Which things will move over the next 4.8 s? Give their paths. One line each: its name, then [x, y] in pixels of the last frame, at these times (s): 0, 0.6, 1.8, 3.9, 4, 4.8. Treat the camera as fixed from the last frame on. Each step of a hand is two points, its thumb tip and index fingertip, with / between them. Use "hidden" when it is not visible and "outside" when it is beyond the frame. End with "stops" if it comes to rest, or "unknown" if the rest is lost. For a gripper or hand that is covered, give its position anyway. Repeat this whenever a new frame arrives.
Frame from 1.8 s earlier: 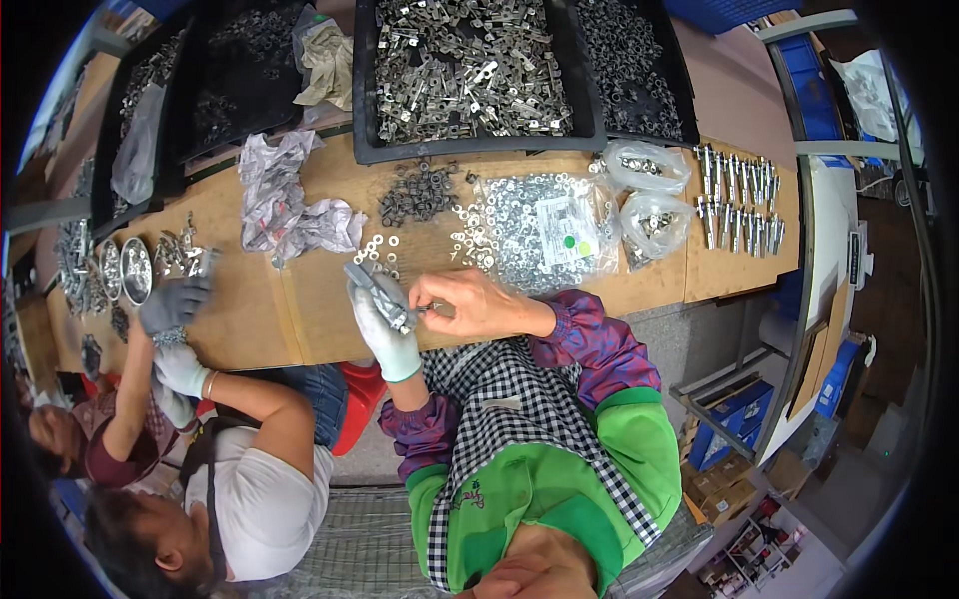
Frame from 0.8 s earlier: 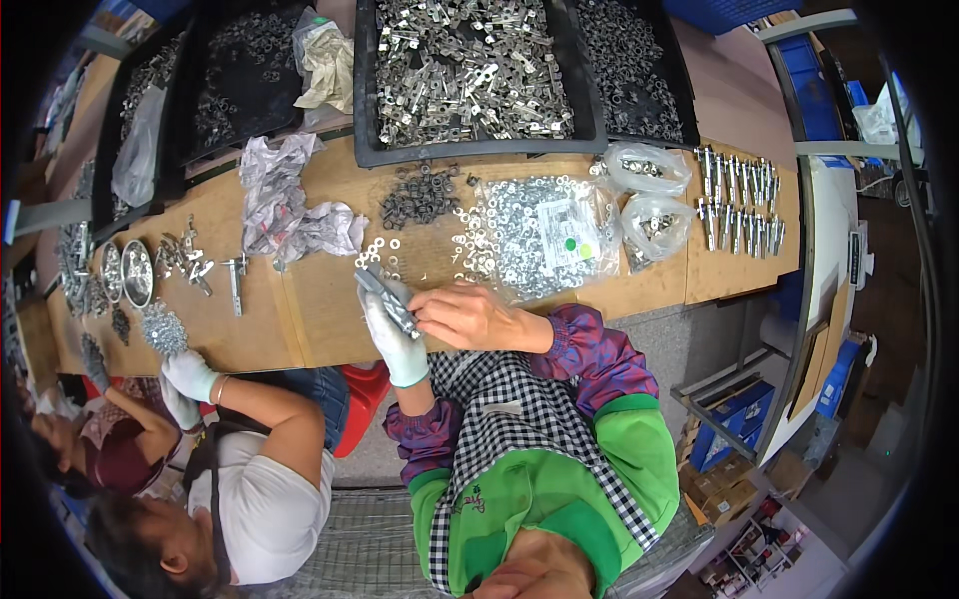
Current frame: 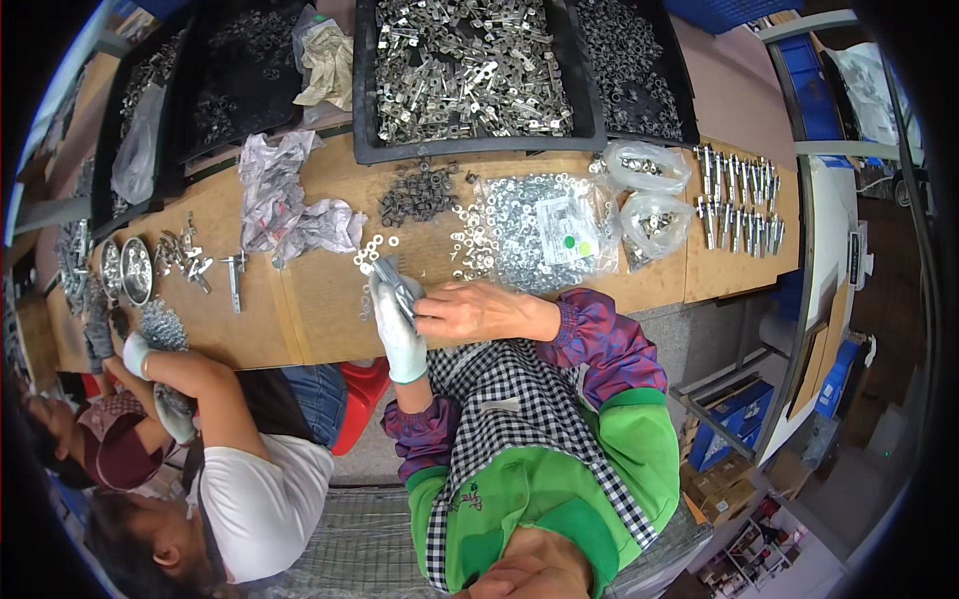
silver metal hinge assembly: [397, 289] [359, 311] [363, 309] [387, 299] [388, 299] [395, 289]
left hand: [384, 289]/[385, 263] [333, 308]/[350, 278] [335, 304]/[357, 274] [367, 292]/[382, 266] [367, 292]/[381, 266] [370, 277]/[394, 253]
right hand: [438, 331]/[434, 322] [419, 259]/[408, 249] [409, 243]/[400, 235] [432, 333]/[419, 326] [431, 333]/[418, 326] [481, 66]/[469, 62]

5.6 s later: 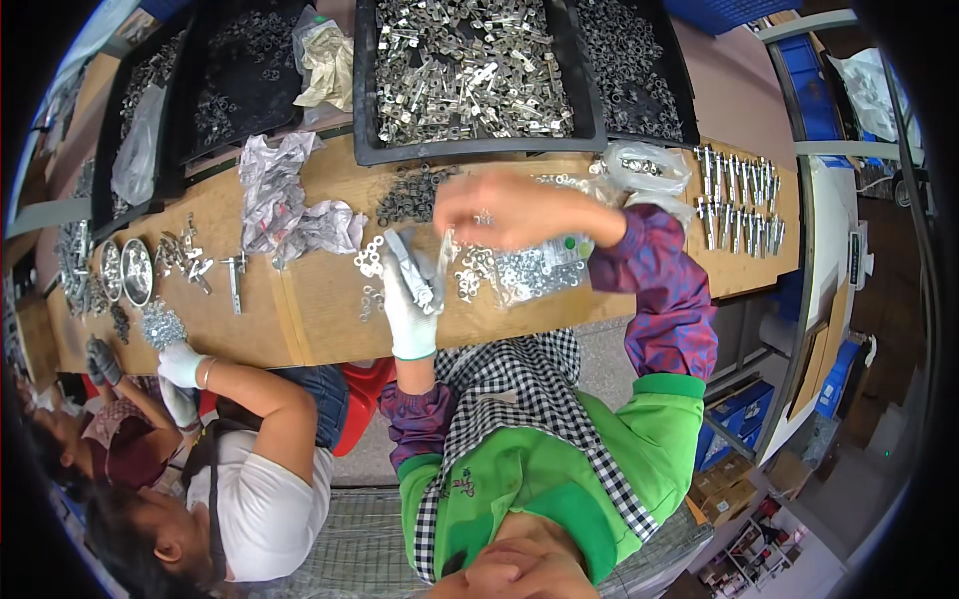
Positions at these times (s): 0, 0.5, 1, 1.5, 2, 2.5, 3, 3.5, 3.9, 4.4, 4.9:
silver metal hinge assembly: [411, 273] [432, 284] [448, 293] [387, 305] [364, 311] [370, 302] [371, 305] [373, 305] [375, 306] [374, 303] [388, 299]
small flat metal bracket: [447, 247] [443, 311] [456, 320] [399, 323] hidden hidden hidden hidden hidden hidden hidden
left hand: [383, 258]/[408, 233] [410, 273]/[425, 250] [429, 281]/[439, 260] [357, 296]/[375, 265] [338, 306]/[349, 281] [355, 298]/[353, 274] [394, 300]/[347, 286] [352, 303]/[359, 279] [386, 308]/[352, 292] [376, 304]/[358, 285] [420, 305]/[369, 284]
right hand: [461, 238]/[451, 229] [449, 305]/[442, 299] [460, 313]/[455, 306] [437, 300]/[419, 271] [401, 263]/[388, 258] [408, 303]/[408, 297] [417, 329]/[408, 321] [418, 339]/[407, 338] [421, 341]/[405, 339] [415, 336]/[397, 329] [420, 321]/[411, 316]

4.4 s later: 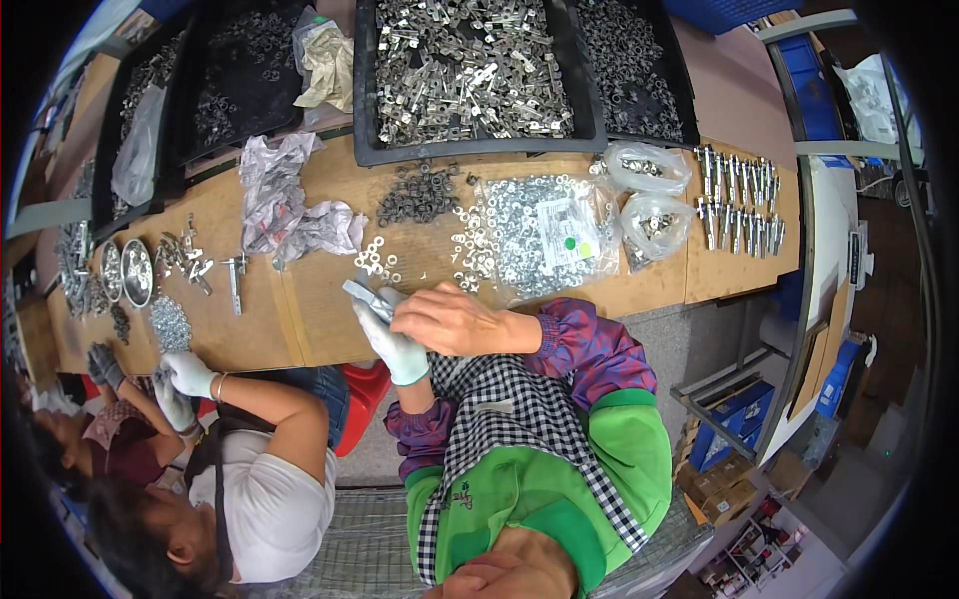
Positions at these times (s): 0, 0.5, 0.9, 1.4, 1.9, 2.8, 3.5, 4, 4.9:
silver metal hinge assembly: [375, 304] [389, 300] [387, 302] [390, 300] [408, 302] [393, 300] [398, 293] [408, 289] [430, 287]
left hand: [376, 305]/[358, 286] [420, 305]/[369, 285] [394, 298]/[374, 274] [370, 297]/[376, 272] [385, 290]/[398, 264] [370, 286]/[393, 261] [375, 281]/[399, 259] [380, 272]/[407, 252] [400, 270]/[425, 248]
right hand: [415, 336]/[397, 330] [420, 322]/[411, 316] [429, 329]/[422, 321] [434, 333]/[424, 327] [439, 333]/[430, 328] [479, 236]/[465, 228] [478, 217]/[471, 209] [455, 263]/[448, 256] [611, 203]/[609, 194]

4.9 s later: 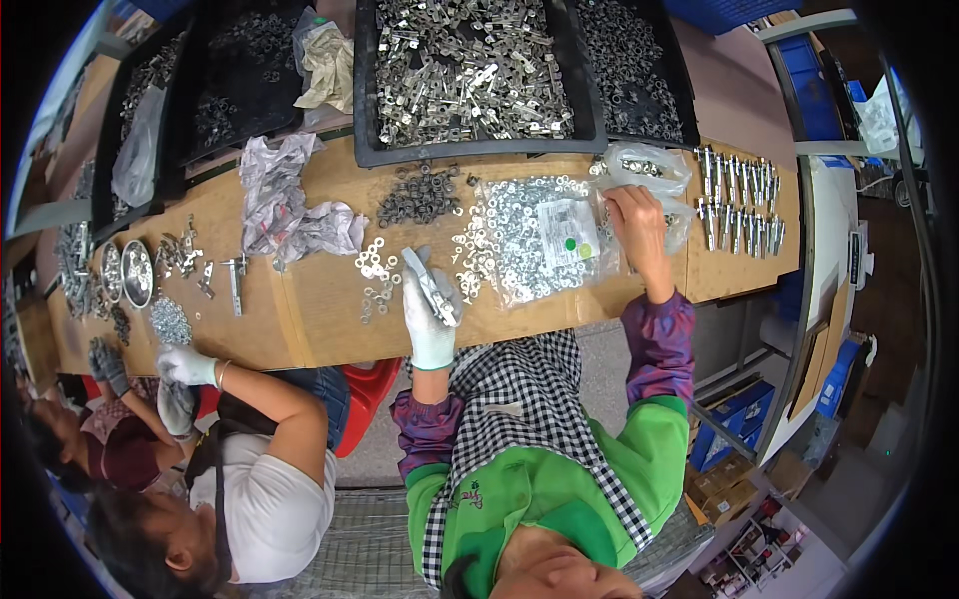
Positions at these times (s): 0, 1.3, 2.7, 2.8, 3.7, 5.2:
silver metal hinge assembly: [430, 288] [446, 283] [446, 288] [446, 289] [442, 287] [453, 286]
left hand: [401, 271]/[425, 249] [422, 265]/[447, 245] [423, 272]/[445, 251] [422, 271]/[446, 251] [420, 272]/[439, 250] [433, 272]/[449, 250]
right hand: [611, 204]/[610, 194] [581, 224]/[584, 221] [480, 325]/[472, 313] [479, 324]/[473, 313] [475, 321]/[464, 302] [480, 322]/[494, 307]

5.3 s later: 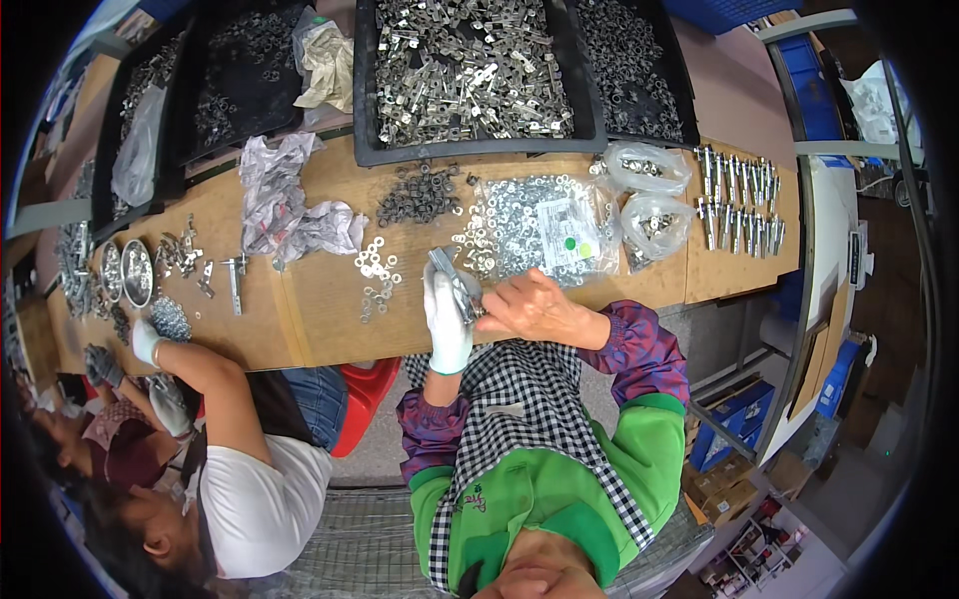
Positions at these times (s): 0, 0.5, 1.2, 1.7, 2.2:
silver metal hinge assembly: [454, 286] [482, 283] [698, 272] [715, 265] [709, 266]
left hand: [438, 272]/[447, 249] [459, 274]/[475, 251] [665, 285]/[650, 266] [670, 278]/[652, 268] [325, 261]/[307, 253]
right hand: [485, 318]/[499, 304] [517, 310]/[506, 302] [692, 280]/[698, 270] [709, 269]/[718, 265] [698, 250]/[700, 240]

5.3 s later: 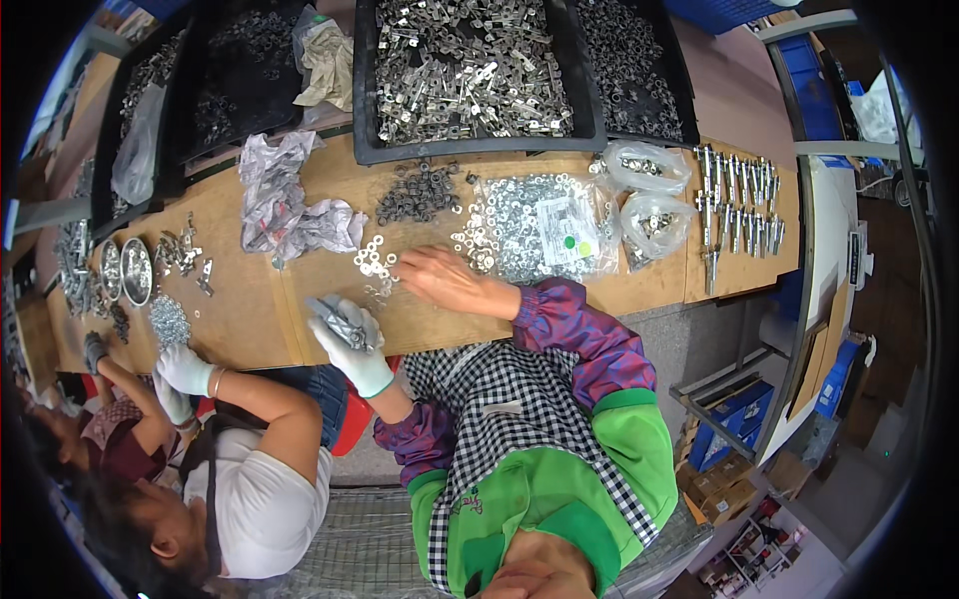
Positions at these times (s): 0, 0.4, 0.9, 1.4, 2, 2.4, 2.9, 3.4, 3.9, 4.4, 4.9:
silver metal hinge assembly: [340, 322] [350, 315] [370, 306] [378, 310] [392, 310] [404, 302] [404, 300] [396, 302] [400, 300] [412, 313] [410, 313]
left hand: [311, 316]/[334, 300] [323, 311]/[352, 296] [342, 296]/[373, 286] [351, 302]/[378, 286] [393, 301]/[378, 279] [379, 288]/[396, 269] [380, 285]/[405, 275] [374, 292]/[379, 267] [380, 293]/[400, 275] [393, 306]/[410, 290] [391, 302]/[415, 297]
right hand: [414, 283]/[406, 272] [405, 270]/[409, 267] [407, 310]/[401, 303] [421, 338]/[407, 330] [432, 338]/[422, 334] [438, 331]/[430, 326] [444, 331]/[434, 324] [430, 330]/[424, 323] [437, 326]/[426, 320] [440, 336]/[435, 332] [473, 240]/[465, 235]

